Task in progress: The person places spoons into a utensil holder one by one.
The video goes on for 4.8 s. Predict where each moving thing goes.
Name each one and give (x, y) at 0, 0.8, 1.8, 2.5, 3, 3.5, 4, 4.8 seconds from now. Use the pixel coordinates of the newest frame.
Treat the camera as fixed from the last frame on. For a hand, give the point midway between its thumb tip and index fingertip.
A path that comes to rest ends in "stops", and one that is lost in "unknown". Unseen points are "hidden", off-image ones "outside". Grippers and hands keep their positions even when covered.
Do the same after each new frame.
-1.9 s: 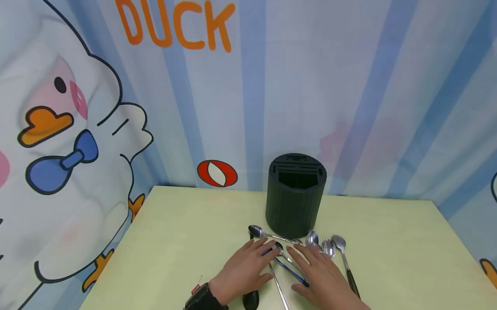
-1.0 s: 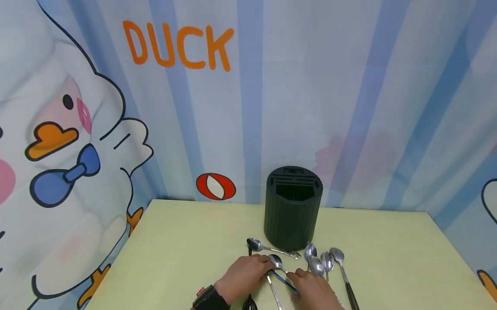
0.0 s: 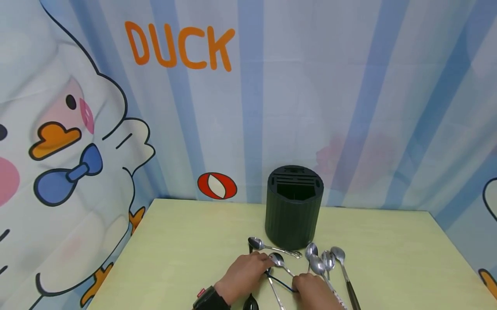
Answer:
blue metallic spoon: (275, 279) (280, 265) (282, 258) (283, 252) (292, 244) (295, 234) (297, 214) (293, 177)
left hand: (268, 261) (265, 236) (281, 246) (282, 243) (290, 240) (293, 232) (295, 215) (291, 177)
right hand: (296, 285) (289, 274) (280, 265) (292, 244) (293, 219) (295, 208) (297, 190) (293, 154)

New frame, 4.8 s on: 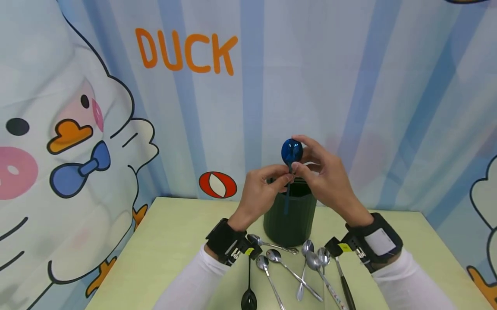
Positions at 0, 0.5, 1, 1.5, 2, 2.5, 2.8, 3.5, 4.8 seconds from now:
blue metallic spoon: (290, 172) (291, 159) (293, 153) (291, 160) (288, 164) (287, 169) (288, 173) (290, 180) (299, 189)
left hand: (288, 173) (289, 160) (291, 153) (288, 162) (283, 168) (278, 160) (281, 166) (283, 176) (279, 186)
right hand: (289, 151) (289, 137) (291, 132) (287, 144) (284, 153) (283, 161) (284, 167) (285, 177) (300, 177)

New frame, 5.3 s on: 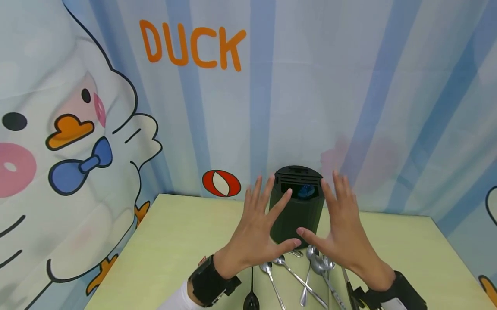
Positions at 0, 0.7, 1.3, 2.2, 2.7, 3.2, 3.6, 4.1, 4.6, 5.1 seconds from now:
spoon with white patterned handle: (330, 285) (330, 285) (330, 285) (329, 296) (328, 297) (328, 294) (331, 279) (331, 270) (323, 270) (322, 267)
right hand: (307, 203) (322, 236) (329, 264) (325, 297) (327, 299) (327, 301) (329, 290) (324, 275) (317, 275) (322, 249)

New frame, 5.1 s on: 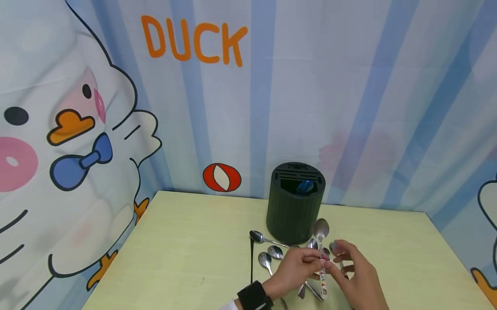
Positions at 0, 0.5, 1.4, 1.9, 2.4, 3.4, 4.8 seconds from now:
spoon with white patterned handle: (322, 258) (325, 257) (319, 227) (309, 205) (306, 183) (296, 160) (293, 175)
left hand: (321, 253) (324, 252) (317, 224) (308, 205) (306, 183) (296, 159) (283, 167)
right hand: (321, 243) (324, 228) (319, 200) (309, 181) (308, 161) (302, 141) (295, 157)

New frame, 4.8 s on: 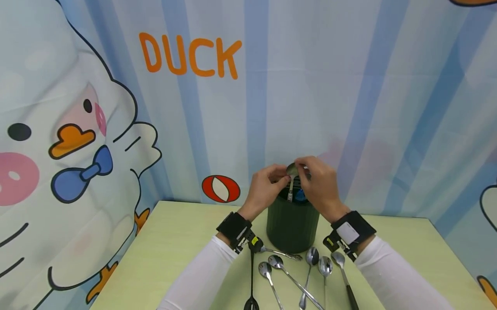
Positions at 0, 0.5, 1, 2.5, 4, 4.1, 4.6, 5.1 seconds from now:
spoon with white patterned handle: (292, 182) (291, 186) (290, 189) hidden (293, 194) stops
left hand: (282, 173) (284, 170) (286, 175) (275, 189) (263, 281) (263, 284) (267, 295) (266, 291)
right hand: (291, 163) (290, 168) (288, 176) (293, 189) (261, 274) (261, 277) (277, 295) (280, 298)

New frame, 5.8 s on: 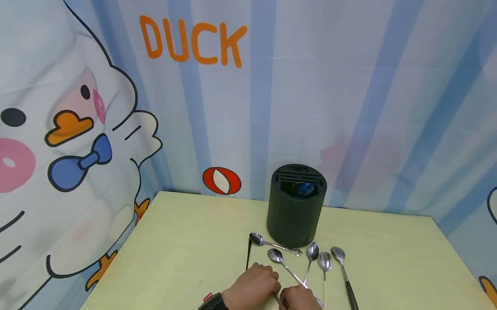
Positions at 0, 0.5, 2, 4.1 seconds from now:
small silver spoon: (273, 291) (272, 280) (273, 251) (320, 218)
left hand: (272, 287) (273, 272) (275, 247) (315, 216)
right hand: (280, 295) (278, 284) (278, 258) (323, 189)

